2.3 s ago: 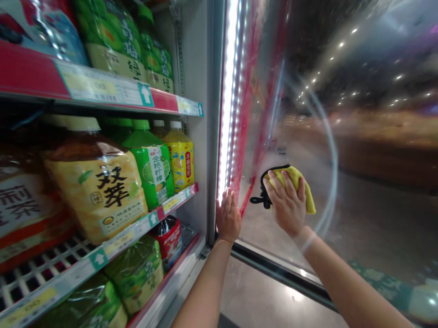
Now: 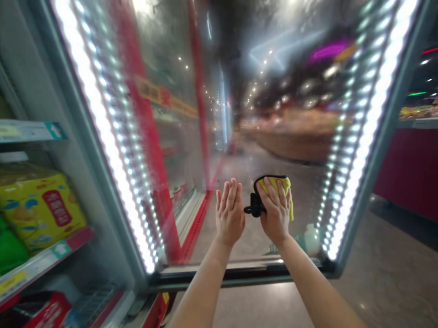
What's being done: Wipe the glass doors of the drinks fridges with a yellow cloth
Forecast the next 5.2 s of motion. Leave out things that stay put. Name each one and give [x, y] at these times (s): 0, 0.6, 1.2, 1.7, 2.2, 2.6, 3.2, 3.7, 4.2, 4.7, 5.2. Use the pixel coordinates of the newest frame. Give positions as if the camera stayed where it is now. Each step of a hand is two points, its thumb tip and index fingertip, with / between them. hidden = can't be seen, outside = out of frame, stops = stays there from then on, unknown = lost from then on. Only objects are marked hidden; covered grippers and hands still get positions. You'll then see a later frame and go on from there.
yellow cloth with black trim: [272, 195] [311, 203] [321, 191] [321, 176] [293, 179] [284, 174] [256, 171] [224, 182] [201, 185] [172, 189] [161, 196]
left hand: [237, 204]/[239, 185] [261, 219]/[272, 201] [267, 216]/[276, 200] [265, 215]/[276, 199] [259, 216]/[270, 199] [245, 212]/[238, 191] [231, 210]/[227, 189] [186, 225]/[179, 203] [184, 233]/[182, 210] [186, 237]/[185, 220] [187, 240]/[184, 222]
right hand: [266, 206]/[261, 185] [297, 209]/[302, 190] [315, 201]/[323, 182] [315, 186]/[324, 166] [281, 188]/[287, 167] [270, 180]/[281, 161] [249, 181]/[247, 161] [216, 192]/[212, 173] [193, 196]/[182, 182] [157, 206]/[145, 199] [147, 212]/[136, 213]

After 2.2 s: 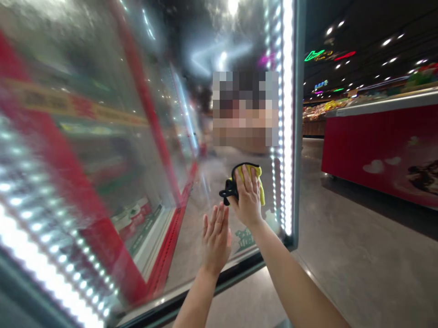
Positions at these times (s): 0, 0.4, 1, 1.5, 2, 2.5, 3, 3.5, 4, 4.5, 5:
yellow cloth with black trim: [247, 182] [237, 180] [210, 182] [179, 201] [148, 211] [104, 228] [89, 241] [88, 222] [77, 225] [101, 207] [157, 199]
left hand: [223, 228]/[226, 209] [206, 228]/[190, 210] [192, 229]/[180, 209] [139, 265]/[119, 243] [141, 274]/[129, 248] [144, 278]/[137, 258] [146, 281]/[134, 261] [145, 283]/[131, 262] [142, 282]/[129, 262] [141, 284]/[125, 262] [133, 276]/[104, 261]
right hand: [239, 193]/[239, 171] [226, 188]/[231, 167] [206, 193]/[198, 173] [172, 213]/[162, 194] [140, 228]/[119, 215] [83, 258]/[59, 254] [66, 271]/[46, 278] [58, 262]/[39, 265] [52, 249]/[19, 247] [94, 231]/[60, 228] [148, 211]/[125, 196]

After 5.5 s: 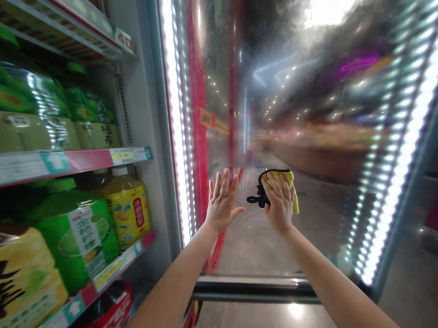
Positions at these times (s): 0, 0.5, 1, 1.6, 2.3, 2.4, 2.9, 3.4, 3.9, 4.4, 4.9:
yellow cloth with black trim: [278, 189] [300, 181] [335, 186] [355, 191] [366, 194] [367, 186] [377, 172] [365, 176] [358, 175] [340, 178] [315, 181]
left hand: [243, 207]/[236, 177] [259, 208]/[263, 182] [284, 208]/[294, 185] [318, 205]/[333, 184] [335, 200]/[352, 178] [334, 200]/[355, 180] [337, 194]/[361, 167] [335, 197]/[358, 166] [327, 201]/[343, 171] [296, 201]/[308, 170] [254, 195]/[264, 168]
right hand: [271, 196]/[262, 177] [292, 193]/[284, 173] [320, 196]/[325, 174] [345, 196]/[352, 175] [356, 197]/[364, 176] [357, 194]/[365, 173] [370, 180]/[369, 163] [355, 187]/[351, 165] [346, 187]/[345, 164] [329, 190]/[327, 166] [299, 191]/[294, 166]

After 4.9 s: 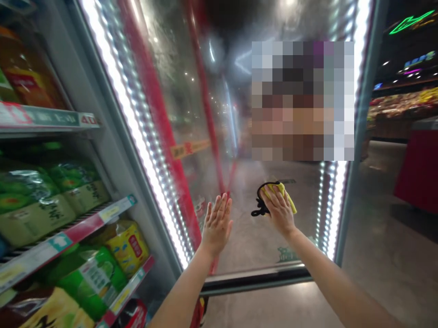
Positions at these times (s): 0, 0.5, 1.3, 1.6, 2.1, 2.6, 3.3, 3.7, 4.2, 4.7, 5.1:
yellow cloth with black trim: [276, 198] [250, 196] [229, 209] [216, 209] [211, 211] [190, 207] [186, 202] [190, 201] [209, 195] [232, 193] [246, 190]
left hand: [229, 219]/[230, 201] [197, 222]/[192, 205] [194, 228]/[188, 212] [185, 228]/[178, 212] [180, 234]/[172, 217] [160, 239]/[160, 220] [152, 233]/[149, 212] [158, 223]/[156, 203] [168, 221]/[167, 200] [182, 216]/[182, 197] [200, 210]/[202, 192]
right hand: [266, 206]/[258, 189] [241, 205]/[234, 187] [220, 217]/[208, 208] [209, 218]/[197, 211] [198, 219]/[186, 211] [180, 220]/[171, 218] [173, 213]/[161, 210] [176, 211]/[166, 204] [202, 206]/[190, 199] [223, 202]/[213, 190] [238, 199]/[230, 184]

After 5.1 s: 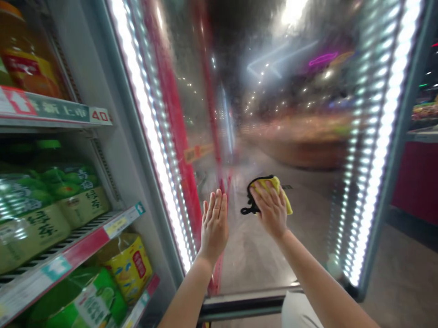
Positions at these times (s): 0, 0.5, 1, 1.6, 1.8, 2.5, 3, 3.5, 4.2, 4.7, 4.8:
yellow cloth with black trim: [269, 195] [305, 194] [308, 194] [325, 178] [335, 185] [351, 164] [340, 164] [330, 170] [301, 172] [285, 179] [293, 183]
left hand: [218, 217]/[225, 197] [243, 211]/[256, 194] [259, 208]/[274, 192] [281, 200]/[300, 184] [285, 198]/[304, 183] [301, 192]/[320, 177] [296, 190]/[313, 174] [285, 191]/[302, 175] [260, 193]/[273, 177] [243, 195]/[253, 179] [238, 197]/[248, 180]
right hand: [259, 204]/[252, 188] [288, 202]/[291, 182] [295, 200]/[295, 180] [311, 189]/[313, 170] [321, 188]/[331, 171] [339, 177]/[346, 157] [333, 170]/[340, 151] [321, 175]/[322, 156] [291, 182]/[290, 163] [274, 189]/[267, 171] [278, 190]/[272, 171]

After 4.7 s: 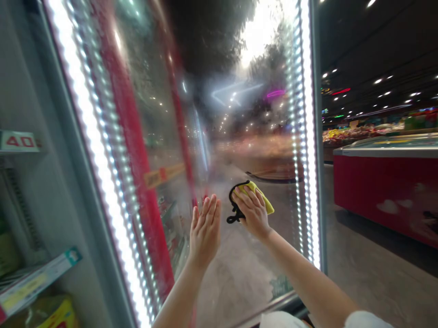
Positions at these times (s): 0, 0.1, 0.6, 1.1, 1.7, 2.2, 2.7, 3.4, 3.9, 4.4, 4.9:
yellow cloth with black trim: [250, 199] [258, 202] [250, 203] [236, 204] [206, 206] [192, 205] [168, 214] [166, 201] [172, 200] [173, 195] [220, 195]
left hand: [212, 221]/[219, 203] [206, 223]/[214, 204] [185, 230]/[190, 210] [167, 242]/[170, 221] [152, 253]/[154, 229] [134, 263]/[135, 237] [117, 272]/[116, 243] [118, 254]/[121, 222] [127, 245]/[122, 213] [129, 236]/[124, 206] [164, 218]/[156, 196]
right hand: [243, 209]/[234, 192] [247, 209]/[238, 192] [233, 212]/[228, 197] [223, 214]/[212, 200] [191, 219]/[179, 206] [178, 223]/[165, 208] [147, 239]/[132, 232] [147, 227]/[128, 222] [151, 220]/[135, 212] [151, 213]/[133, 203] [202, 202]/[193, 183]

